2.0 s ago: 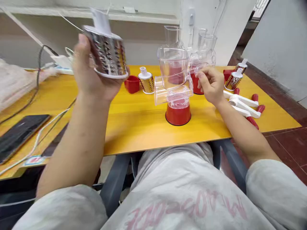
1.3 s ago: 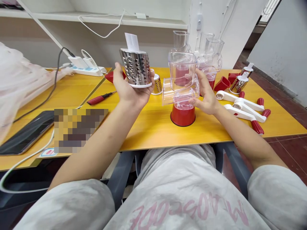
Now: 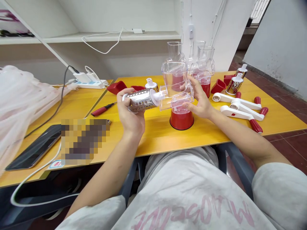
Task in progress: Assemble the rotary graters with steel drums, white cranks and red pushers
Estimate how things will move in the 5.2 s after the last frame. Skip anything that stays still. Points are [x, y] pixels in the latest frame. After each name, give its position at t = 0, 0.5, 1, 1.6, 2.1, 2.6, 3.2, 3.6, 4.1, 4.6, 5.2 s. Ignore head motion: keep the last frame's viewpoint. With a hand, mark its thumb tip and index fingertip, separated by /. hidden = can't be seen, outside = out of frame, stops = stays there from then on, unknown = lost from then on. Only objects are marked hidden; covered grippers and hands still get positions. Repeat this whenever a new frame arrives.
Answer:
perforated steel drum with white ends: [141, 100] [165, 97] [166, 97] [167, 97] [168, 97] [168, 96] [171, 95] [175, 94] [177, 93] stops
left hand: [129, 95]/[131, 92] [147, 90]/[156, 86] [147, 90]/[155, 83] [145, 91]/[155, 89] unknown
right hand: [181, 109]/[177, 75] [179, 108]/[178, 76] [175, 106]/[176, 76] [176, 106]/[175, 76] [179, 108]/[178, 77] [177, 106]/[178, 76] [179, 108]/[178, 77] [181, 110]/[180, 75] [192, 90]/[193, 87] [196, 88]/[196, 85] [203, 81]/[201, 89]

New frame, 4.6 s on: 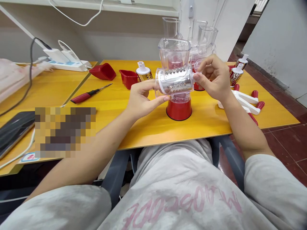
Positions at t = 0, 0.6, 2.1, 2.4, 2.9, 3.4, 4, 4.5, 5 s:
perforated steel drum with white ends: [175, 81] [175, 79] [168, 83] [168, 82] [171, 82] [177, 80] [177, 81] [173, 79] [167, 78]
clear grater body with red base: [177, 82] [176, 81] [177, 82] [177, 82] [177, 82] [177, 81] [177, 82] [174, 81] [169, 80]
white crank with red grip: [246, 111] [246, 111] [246, 111] [246, 111] [246, 111] [246, 111] [231, 105] [218, 62] [214, 69]
left hand: [170, 102]/[163, 92] [170, 96]/[163, 85] [154, 81]/[152, 89] [153, 79]/[152, 89] [156, 80]/[156, 91] [173, 95]/[169, 83] [173, 92]/[168, 85] [170, 90]/[165, 83] [165, 85]/[159, 81]
right hand: [196, 76]/[195, 74] [204, 68]/[200, 78] [191, 84]/[194, 72] [191, 85]/[195, 73] [192, 86]/[195, 74] [201, 80]/[199, 67] [219, 104]/[216, 98] [222, 47]/[204, 49] [214, 51]/[207, 68]

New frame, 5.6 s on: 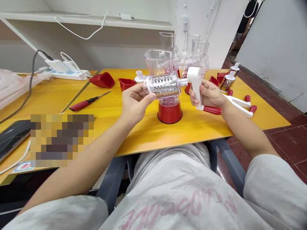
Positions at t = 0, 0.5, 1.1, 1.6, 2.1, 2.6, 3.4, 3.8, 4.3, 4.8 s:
white crank with red grip: [197, 89] [195, 96] [198, 97] [200, 86] [206, 91] [210, 92] [199, 87] [201, 87] [198, 94] [195, 99]
left hand: [158, 94]/[155, 88] [156, 97]/[156, 89] [157, 98]/[158, 90] [160, 101]/[159, 91] [161, 102]/[160, 93] [162, 103]/[159, 94] [157, 96]/[157, 90] [157, 96]/[157, 90] [152, 90]/[153, 84] [145, 90]/[150, 87]
right hand: [199, 86]/[193, 86] [198, 91]/[189, 95] [201, 89]/[193, 95] [201, 74]/[190, 72] [208, 70]/[195, 82] [208, 68]/[191, 85] [199, 77]/[197, 76] [200, 75]/[196, 86] [198, 87]/[194, 93] [198, 97]/[191, 102]

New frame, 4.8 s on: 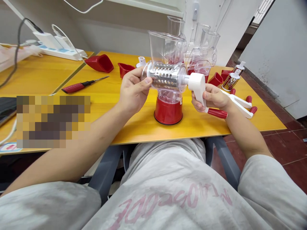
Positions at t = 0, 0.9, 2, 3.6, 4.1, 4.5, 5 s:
perforated steel drum with white ends: [166, 75] [165, 79] [168, 79] [167, 81] stops
clear grater body with red base: [168, 79] [167, 81] [170, 82] [169, 83] stops
white crank with red grip: [200, 94] [202, 93] [199, 83] [195, 95] [208, 57] [199, 83] [196, 98]
left hand: [149, 78]/[153, 76] [148, 79]/[150, 80] [149, 78]/[153, 79] [157, 90]/[152, 69] [159, 97]/[156, 72] [158, 98]/[157, 69] [154, 92]/[156, 93]
right hand: [204, 92]/[195, 97] [202, 100]/[200, 101] [204, 89]/[202, 91] [201, 112]/[209, 116] [227, 59]/[217, 34] [207, 85]/[206, 88] [199, 100]/[193, 100]

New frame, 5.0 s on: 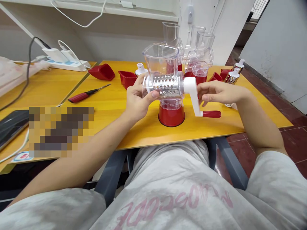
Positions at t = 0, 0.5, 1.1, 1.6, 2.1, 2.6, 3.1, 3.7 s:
white crank with red grip: [195, 100] [196, 98] [195, 98] [196, 98] [196, 97] [197, 98] [196, 88] [196, 88]
left hand: [153, 96]/[156, 97] [154, 95]/[156, 97] [157, 93]/[157, 94] [156, 93]/[157, 95] [158, 95]/[156, 97] [163, 96]/[160, 94] [164, 101]/[162, 96] [168, 100]/[163, 96]
right hand: [198, 102]/[192, 102] [198, 94]/[192, 104] [197, 93]/[194, 104] [204, 97]/[189, 100] [197, 87]/[190, 97] [196, 86]/[189, 97] [192, 94]/[189, 66] [191, 93]/[189, 71]

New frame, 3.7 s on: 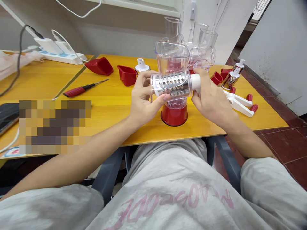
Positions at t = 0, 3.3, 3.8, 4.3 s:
perforated steel drum with white ends: [172, 84] [169, 76] stops
clear grater body with red base: [173, 85] [170, 78] stops
red plastic pusher: [127, 75] [173, 4] outside outside
left hand: [170, 97]/[164, 93] [142, 26]/outside [158, 1]/outside outside/[173, 10]
right hand: [192, 91]/[191, 68] outside outside outside

